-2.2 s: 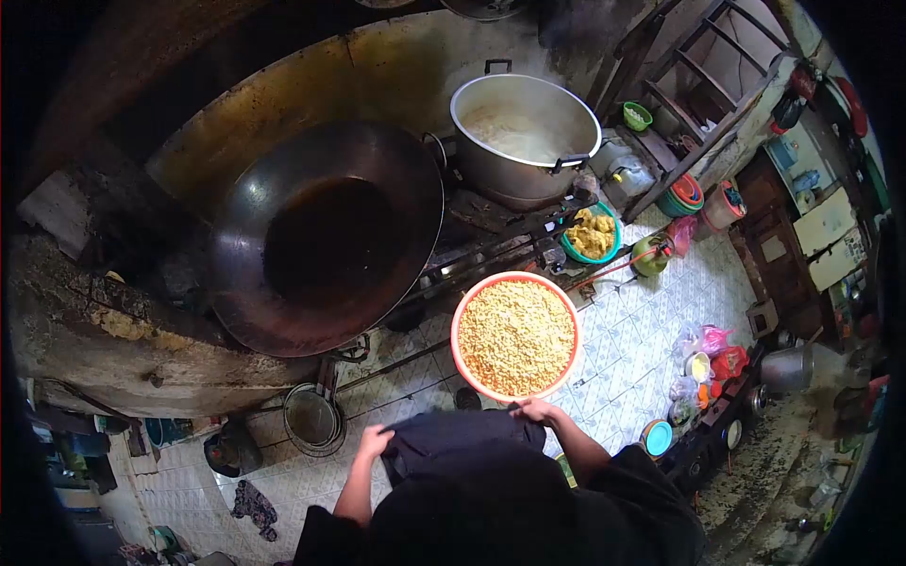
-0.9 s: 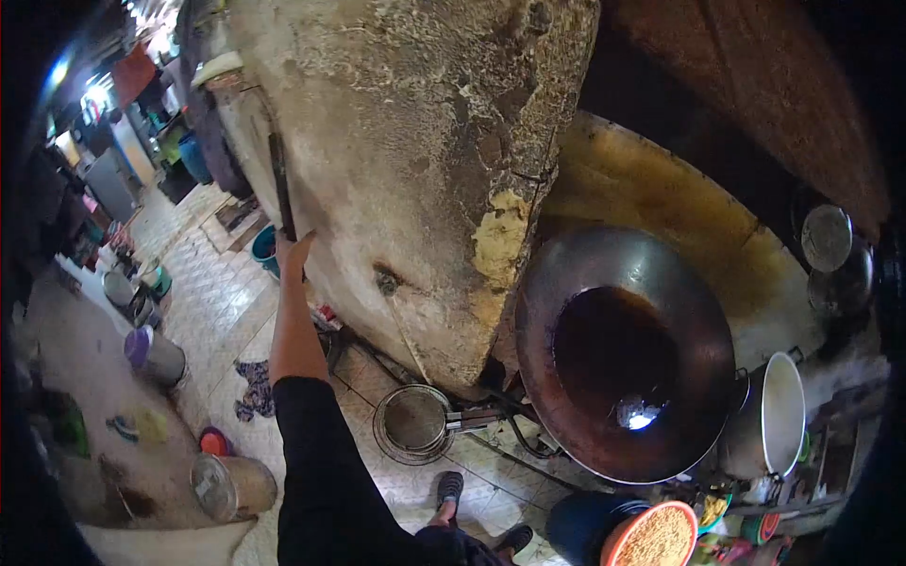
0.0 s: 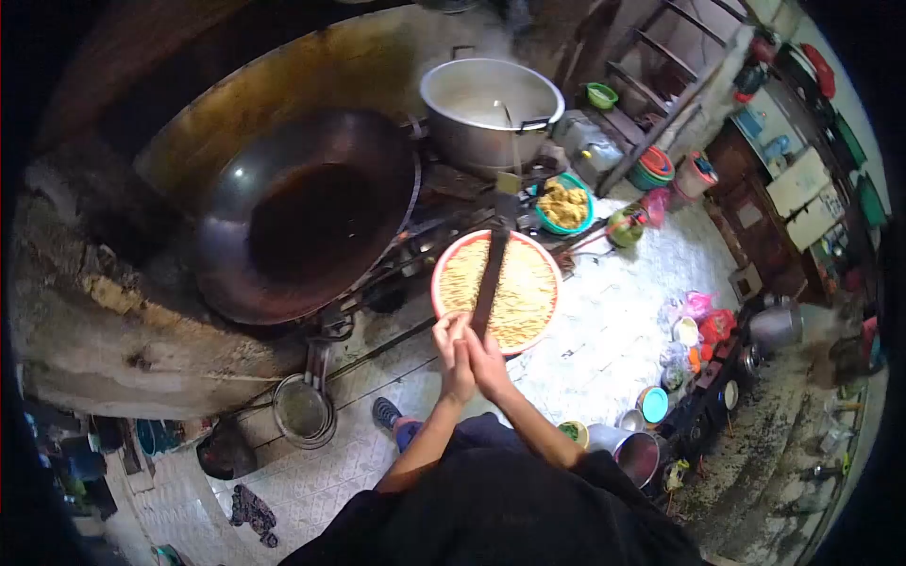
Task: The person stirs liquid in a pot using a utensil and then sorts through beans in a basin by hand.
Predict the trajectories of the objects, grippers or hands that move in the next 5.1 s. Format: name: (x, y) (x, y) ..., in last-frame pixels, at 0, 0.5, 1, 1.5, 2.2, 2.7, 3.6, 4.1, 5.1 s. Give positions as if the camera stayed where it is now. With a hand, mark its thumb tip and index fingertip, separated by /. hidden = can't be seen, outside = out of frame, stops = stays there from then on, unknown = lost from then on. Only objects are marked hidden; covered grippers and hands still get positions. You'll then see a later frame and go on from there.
long metal spatula with wooden handle: (498, 241) (669, 207) (606, 87) (516, 94) (537, 85) (519, 105) (504, 109) (534, 100) (532, 99)
left hand: (465, 346)/(466, 319) (483, 288)/(465, 277) (441, 345)/(443, 348) (540, 337)/(536, 335) (530, 344)/(517, 336) (492, 374)/(483, 372) (480, 359)/(476, 367) (485, 356)/(483, 361) (490, 349)/(488, 360)
right hand: (462, 339)/(457, 330) (644, 273)/(647, 265) (618, 134)/(618, 119) (515, 112)/(518, 116) (545, 88)/(542, 89) (542, 106)/(535, 107) (526, 111)/(521, 111) (551, 95)/(545, 93) (547, 96)/(542, 96)

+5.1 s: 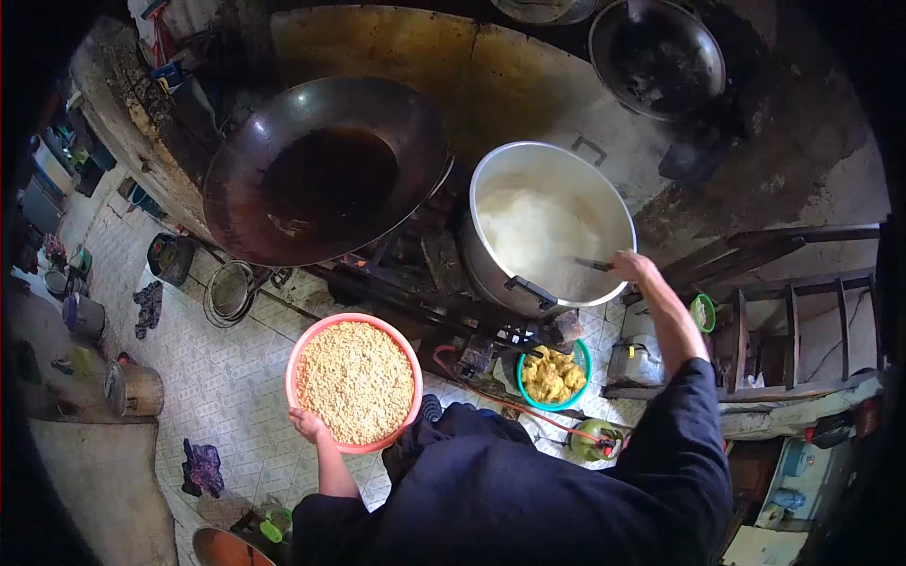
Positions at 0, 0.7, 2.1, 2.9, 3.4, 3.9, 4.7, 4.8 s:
long metal spatula with wooden handle: (583, 262) (561, 292) (551, 264) (615, 280) (623, 320) (624, 349) (303, 414) (224, 391)
right hand: (609, 273)/(607, 267) (607, 293)/(605, 284) (589, 287)/(592, 278) (603, 323)/(602, 317) (603, 354)/(588, 366) (588, 386)/(590, 372) (319, 436)/(327, 421) (254, 438)/(260, 425)

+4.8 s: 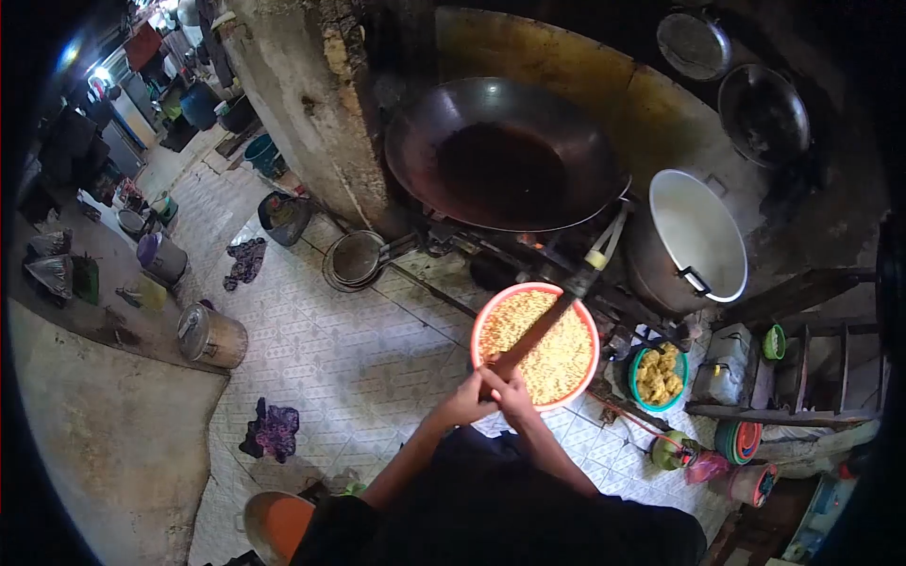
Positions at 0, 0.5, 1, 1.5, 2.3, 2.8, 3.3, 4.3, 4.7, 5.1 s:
long metal spatula with wooden handle: (573, 290) (356, 213) (267, 87) (243, 53) (251, 65) stops
left hand: (498, 400)/(493, 366) (367, 330)/(358, 329) (282, 160)/(279, 166) (253, 95)/(250, 100) (265, 122)/(259, 122) (350, 276)/(352, 277) (380, 297)/(378, 297) (407, 325)/(405, 325) (399, 331)/(398, 332) (393, 338)/(391, 338)
right hand: (490, 373)/(494, 361) (391, 332)/(401, 305) (408, 264)/(420, 253) (410, 294)/(428, 291) (396, 293)/(410, 294) (482, 334)/(488, 337) (554, 337)/(576, 346) (552, 351)/(561, 350) (566, 382)/(575, 386) (568, 400)/(560, 407)

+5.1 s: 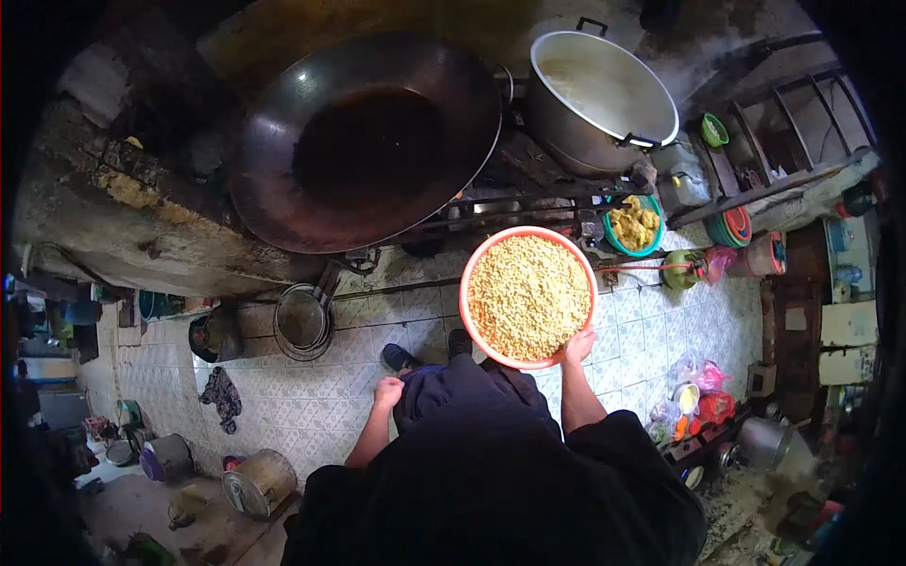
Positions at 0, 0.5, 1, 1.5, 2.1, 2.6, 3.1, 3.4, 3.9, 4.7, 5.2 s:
left hand: (401, 383)/(399, 383) (403, 370)/(400, 370) (398, 367)/(396, 367) (402, 351)/(401, 352) (405, 359)/(404, 360) (411, 359)/(405, 363) (405, 360)/(400, 364) (424, 312)/(430, 314) (458, 322)/(464, 320) (460, 322)/(468, 322) (473, 349)/(472, 344)
right hand: (591, 324)/(586, 331) (589, 325)/(585, 331) (591, 324)/(585, 330) (590, 325)/(584, 331) (591, 325)/(587, 331) (581, 304)/(594, 303) (538, 380)/(541, 400) (556, 382)/(549, 388) (547, 415)/(537, 426) (526, 378)/(529, 386) (507, 342)/(504, 346)

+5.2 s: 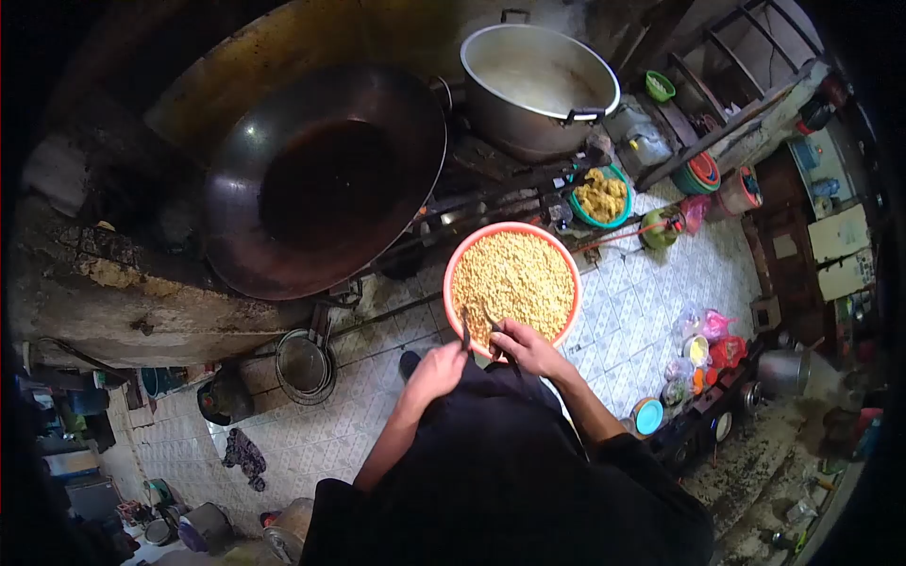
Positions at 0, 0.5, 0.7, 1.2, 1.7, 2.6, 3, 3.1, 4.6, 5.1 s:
left hand: (465, 353)/(464, 349) (471, 369)/(477, 355) (488, 371)/(488, 343) (439, 382)/(437, 385) (490, 377)/(487, 362) (502, 380)/(498, 371) (501, 372)/(495, 362) (502, 374)/(499, 363) (483, 399)/(489, 394) (417, 349)/(412, 340)
right hand: (495, 339)/(494, 343) (490, 364)/(497, 372) (490, 359)/(485, 371) (520, 375)/(532, 378) (492, 352)/(506, 365) (487, 347)/(495, 349) (505, 353)/(504, 362) (506, 353)/(504, 361) (516, 367)/(508, 365) (534, 300)/(541, 297)

